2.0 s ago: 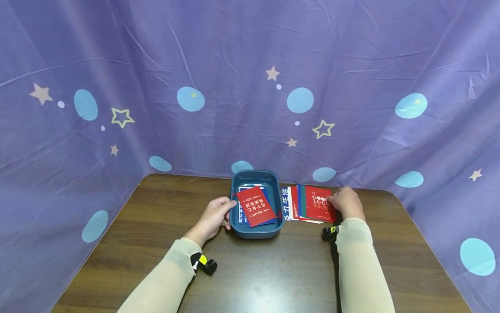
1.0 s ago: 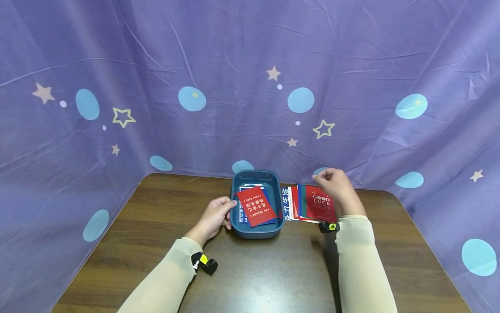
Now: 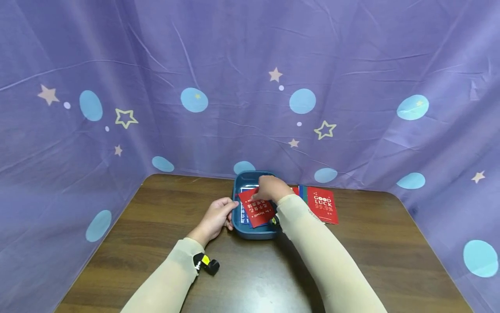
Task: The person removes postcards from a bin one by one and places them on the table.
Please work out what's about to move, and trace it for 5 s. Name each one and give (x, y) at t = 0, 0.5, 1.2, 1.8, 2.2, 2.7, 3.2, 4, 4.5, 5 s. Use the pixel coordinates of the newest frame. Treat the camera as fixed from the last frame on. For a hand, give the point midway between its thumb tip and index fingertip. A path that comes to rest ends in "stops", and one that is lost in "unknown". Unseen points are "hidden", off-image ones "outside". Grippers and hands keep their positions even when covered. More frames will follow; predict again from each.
red Be Myself postcard: (258, 208) (254, 208) (265, 192) (305, 187) (322, 189) (330, 200) (324, 203) stops
right hand: (251, 195) (249, 198) (264, 178) (309, 176) (326, 180) (333, 193) (331, 201) (323, 191) (288, 186) (250, 186)

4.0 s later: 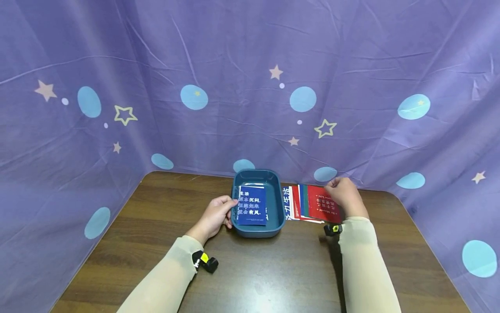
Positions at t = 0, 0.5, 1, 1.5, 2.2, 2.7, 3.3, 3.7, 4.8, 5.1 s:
blue postcard with four lines of text: (252, 205) (252, 205) (252, 205) (251, 206) (258, 195) (293, 182) (317, 186) (334, 195) (329, 204) (327, 205)
right hand: (323, 190) (287, 184) (249, 184) (244, 195) (254, 179) (292, 173) (318, 178) (334, 187) (327, 192) (306, 183)

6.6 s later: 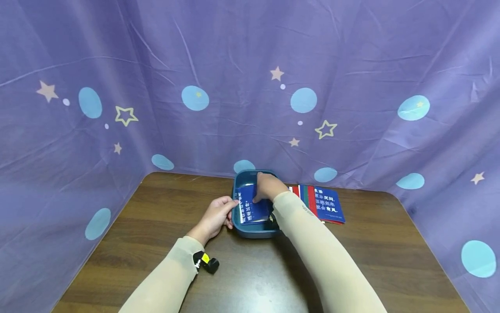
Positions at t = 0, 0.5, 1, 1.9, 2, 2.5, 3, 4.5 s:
blue postcard with two lines of text and a moon: (253, 203) (262, 190) (296, 182) (336, 197) (336, 199) (331, 204) (332, 204) (331, 209)
right hand: (249, 191) (259, 180) (297, 178) (336, 195) (336, 197) (336, 204) (334, 199) (248, 188)

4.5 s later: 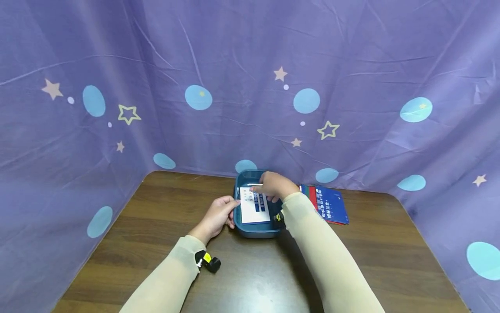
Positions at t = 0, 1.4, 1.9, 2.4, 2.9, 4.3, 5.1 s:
white postcard with blue text: (255, 204) (291, 180) (332, 188) (338, 200) (338, 204) (342, 208) (342, 208)
right hand: (250, 187) (290, 174) (334, 183) (338, 198) (339, 204) (260, 183) (249, 191)

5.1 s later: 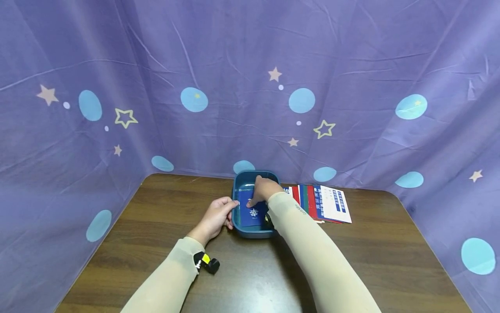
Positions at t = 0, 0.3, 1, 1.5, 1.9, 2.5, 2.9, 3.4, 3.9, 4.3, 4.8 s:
blue postcard with two large characters: (253, 208) (256, 205) (282, 184) (315, 187) (336, 193) (340, 201) (339, 204) stops
right hand: (247, 191) (251, 193) (280, 175) (313, 179) (336, 186) (341, 199) (342, 203) (336, 194) (288, 183) (254, 182) (245, 193)

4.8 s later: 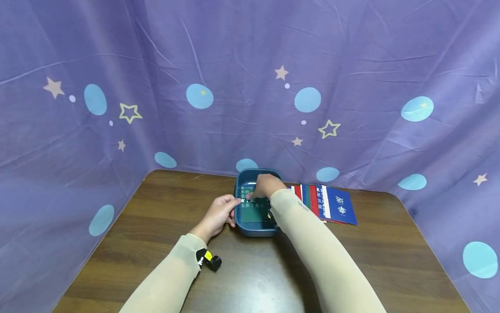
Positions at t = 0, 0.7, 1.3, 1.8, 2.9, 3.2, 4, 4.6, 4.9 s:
green postcard with white text: (254, 204) (256, 203) (271, 182) (305, 179) (346, 201) (343, 205) stops
right hand: (248, 191) (254, 191) (271, 172) (307, 171) (348, 197) (347, 203) (320, 179) (256, 183) (250, 189)

